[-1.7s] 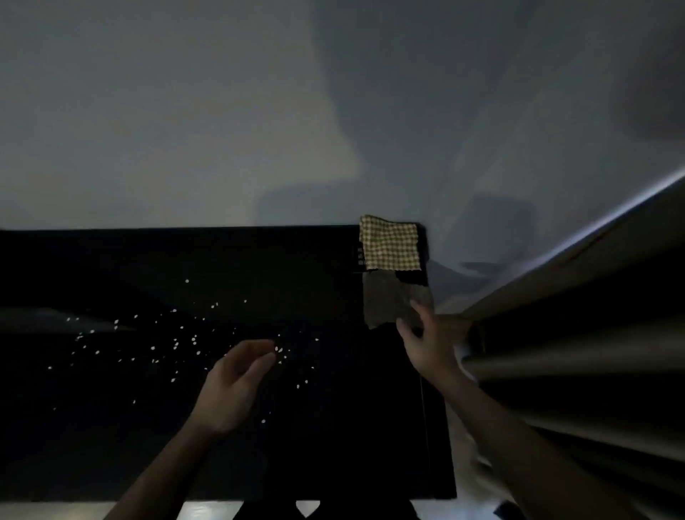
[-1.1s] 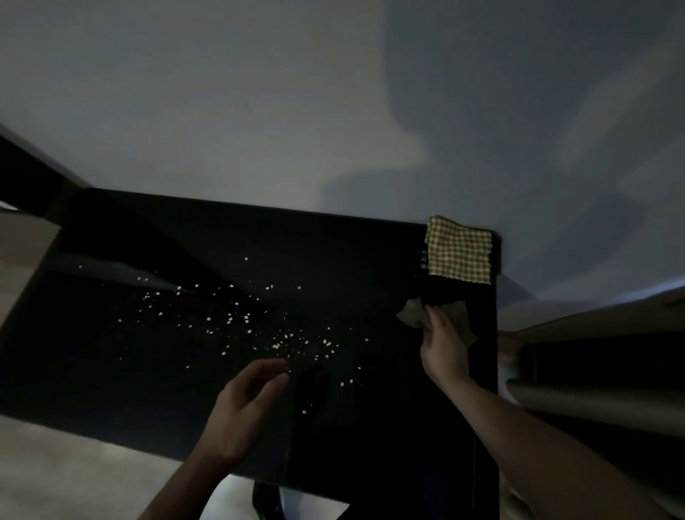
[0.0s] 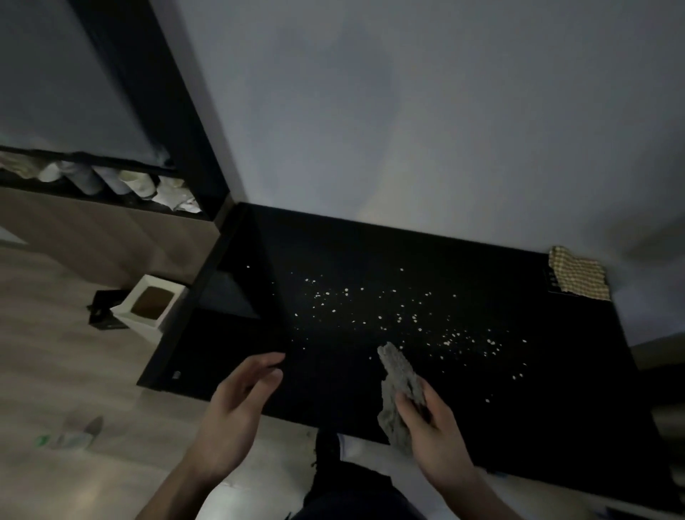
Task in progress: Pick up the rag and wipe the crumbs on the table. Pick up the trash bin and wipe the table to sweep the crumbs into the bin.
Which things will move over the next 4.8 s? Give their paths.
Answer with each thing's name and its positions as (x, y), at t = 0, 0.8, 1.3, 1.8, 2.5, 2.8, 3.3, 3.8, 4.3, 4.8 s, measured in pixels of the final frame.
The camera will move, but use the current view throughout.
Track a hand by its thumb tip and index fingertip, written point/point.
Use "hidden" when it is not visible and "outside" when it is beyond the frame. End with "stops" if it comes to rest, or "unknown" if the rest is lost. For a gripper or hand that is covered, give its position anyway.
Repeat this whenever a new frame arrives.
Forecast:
gray rag: (399, 395) (219, 321) (176, 306) (208, 279) (202, 279) (198, 274) (230, 251) (224, 277) (233, 244) (191, 312)
black trash bin: hidden (183, 313) (183, 313) (183, 313) (210, 333) (196, 325) (162, 317) (146, 342) (132, 355) (113, 381)
left hand: (278, 372)/(289, 356) (145, 283)/(156, 279) (112, 292)/(123, 300) (174, 315)/(172, 320) (188, 337)/(185, 342) (170, 331)/(169, 335) (134, 316)/(130, 320) (114, 347)/(113, 352) (99, 362)/(90, 365) (83, 379)/(80, 381)
right hand: (397, 390)/(390, 369) (223, 325)/(223, 313) (180, 309)/(186, 298) (207, 288)/(223, 273) (200, 290)/(220, 273) (194, 288)/(214, 269) (240, 265)/(246, 246) (223, 291)/(228, 274) (242, 257)/(247, 241) (193, 329)/(198, 305)

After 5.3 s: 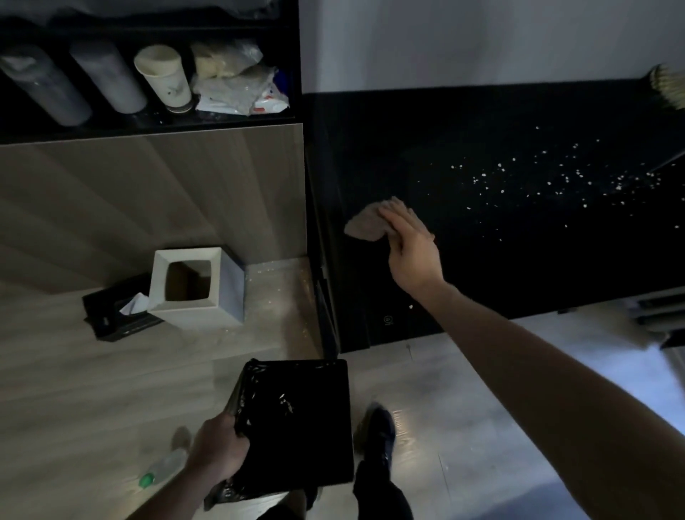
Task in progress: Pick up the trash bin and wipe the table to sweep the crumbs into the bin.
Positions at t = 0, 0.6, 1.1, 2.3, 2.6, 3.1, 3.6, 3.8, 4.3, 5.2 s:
gray rag: (377, 221) (430, 275) (452, 170) (463, 151) (447, 162) (432, 236) (437, 259) (452, 310) (489, 209) (504, 260)
black trash bin: (292, 426) (381, 434) (431, 408) (441, 386) (447, 382) (452, 388) (445, 391) (448, 394) (455, 382) (471, 377)
left hand: (241, 437)/(237, 441) (326, 450)/(322, 452) (382, 425)/(379, 430) (387, 394)/(390, 401) (396, 391)/(400, 398) (399, 397)/(404, 407) (394, 404)/(393, 415) (396, 403)/(397, 413) (403, 393)/(407, 402) (418, 389)/(422, 399)
right hand: (394, 236)/(383, 210) (443, 297)/(419, 277) (465, 181)/(457, 157) (465, 163)/(454, 149) (441, 181)/(434, 166) (454, 239)/(431, 226) (447, 278)/(431, 263) (467, 326)/(446, 312) (507, 224)/(497, 203) (525, 276)/(512, 254)

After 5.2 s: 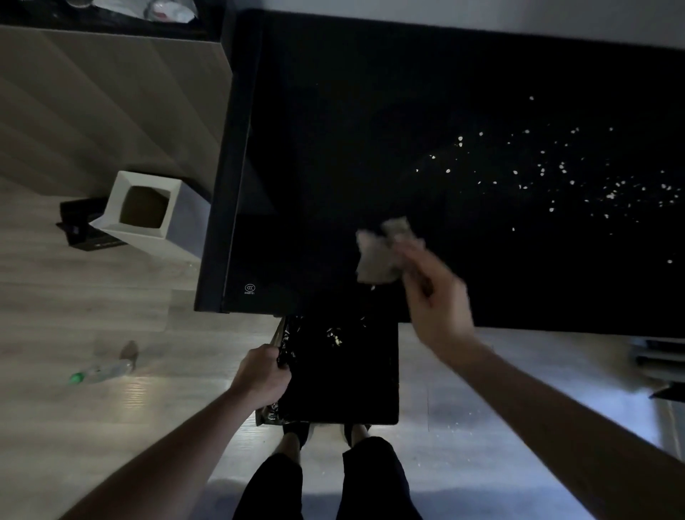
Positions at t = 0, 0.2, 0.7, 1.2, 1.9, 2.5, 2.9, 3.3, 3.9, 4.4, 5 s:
gray rag: (386, 252) (420, 237) (367, 336) (465, 118) (364, 271) (383, 203) (355, 359) (428, 215) (445, 281) (532, 204) (515, 146)
black trash bin: (338, 371) (345, 368) (334, 377) (351, 360) (361, 362) (357, 367) (351, 384) (356, 372) (370, 374) (420, 371) (436, 369)
left hand: (281, 367)/(275, 378) (289, 366)/(283, 378) (284, 372)/(281, 385) (296, 356)/(289, 370) (304, 360)/(301, 370) (304, 369)/(297, 380) (297, 374)/(294, 385) (300, 367)/(294, 377) (315, 367)/(309, 376) (365, 375)/(367, 385) (383, 375)/(385, 386)
right hand: (408, 276)/(395, 247) (421, 263)/(407, 240) (390, 347)/(368, 323) (473, 134)/(466, 119) (377, 288)/(353, 271) (382, 229)/(372, 206) (374, 369)/(350, 347) (427, 235)/(418, 213) (466, 308)/(460, 276) (534, 229)/(517, 214) (533, 161)/(517, 140)

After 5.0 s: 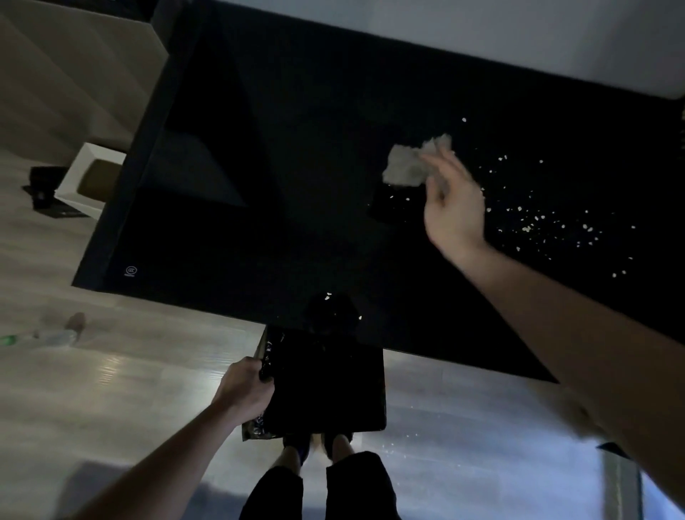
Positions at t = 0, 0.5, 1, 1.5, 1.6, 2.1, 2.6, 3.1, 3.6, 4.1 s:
gray rag: (415, 162) (360, 210) (322, 323) (371, 294) (344, 328) (386, 184) (321, 223) (287, 348) (359, 260) (414, 217)
black trash bin: (322, 382) (318, 383) (319, 391) (321, 388) (316, 392) (308, 381) (301, 376) (288, 395) (310, 386) (352, 384)
left hand: (266, 380)/(260, 391) (261, 380)/(254, 392) (264, 385)/(257, 396) (263, 385)/(255, 395) (261, 387)/(253, 396) (249, 374)/(240, 384) (243, 374)/(233, 384) (237, 384)/(224, 397) (254, 383)/(241, 392) (298, 378)/(291, 392)
right hand: (431, 180)/(419, 156) (363, 239)/(353, 216) (351, 338)/(322, 313) (377, 328)/(360, 300) (355, 362)/(334, 334) (399, 208)/(399, 178) (319, 255)/(316, 225) (306, 362)/(290, 341) (359, 285)/(354, 261) (434, 238)/(422, 209)

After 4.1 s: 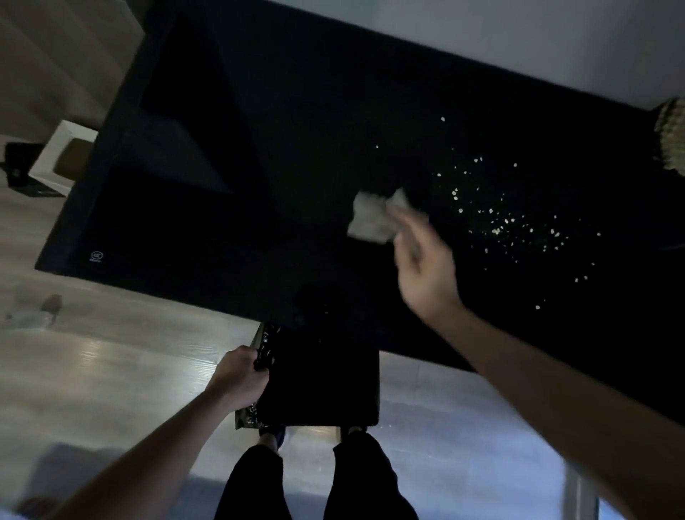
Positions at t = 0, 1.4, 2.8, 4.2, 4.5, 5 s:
gray rag: (381, 215) (390, 294) (429, 314) (440, 371) (524, 327) (497, 352)
black trash bin: (317, 376) (385, 387) (374, 399) (410, 416) (426, 413) (440, 418)
left hand: (264, 369)/(255, 382) (341, 372)/(329, 393) (320, 391)/(314, 404) (359, 400)/(356, 412) (372, 403)/(370, 417) (385, 413)/(384, 427)
right hand: (399, 237)/(389, 208) (406, 310)/(384, 293) (443, 335)/(429, 305) (455, 395)/(435, 369) (543, 350)/(535, 319) (505, 382)/(485, 357)

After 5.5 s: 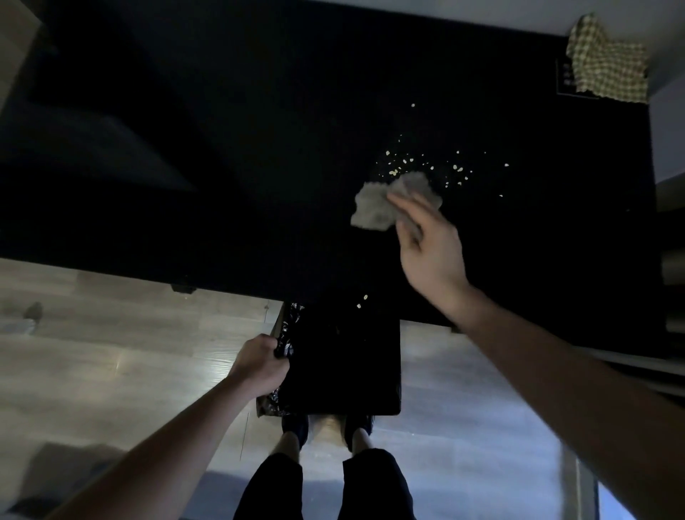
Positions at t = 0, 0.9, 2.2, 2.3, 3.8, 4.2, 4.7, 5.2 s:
gray rag: (394, 202) (347, 310) (356, 175) (329, 218) (405, 217) (349, 329) (463, 166) (399, 275)
black trash bin: (338, 360) (331, 365) (329, 354) (331, 355) (336, 367) (340, 377) (364, 366) (369, 366)
left hand: (285, 360)/(275, 370) (277, 360)/(271, 368) (274, 346)/(267, 353) (278, 347)/(268, 354) (281, 368)/(272, 377) (290, 368)/(281, 378) (310, 359)/(301, 366) (316, 361)/(305, 368)
right hand: (401, 223)/(390, 193) (361, 330)/(342, 300) (360, 203)/(348, 183) (338, 244)/(321, 225) (398, 242)/(396, 216) (363, 349)/(335, 326) (471, 185)/(463, 157) (407, 301)/(388, 278)

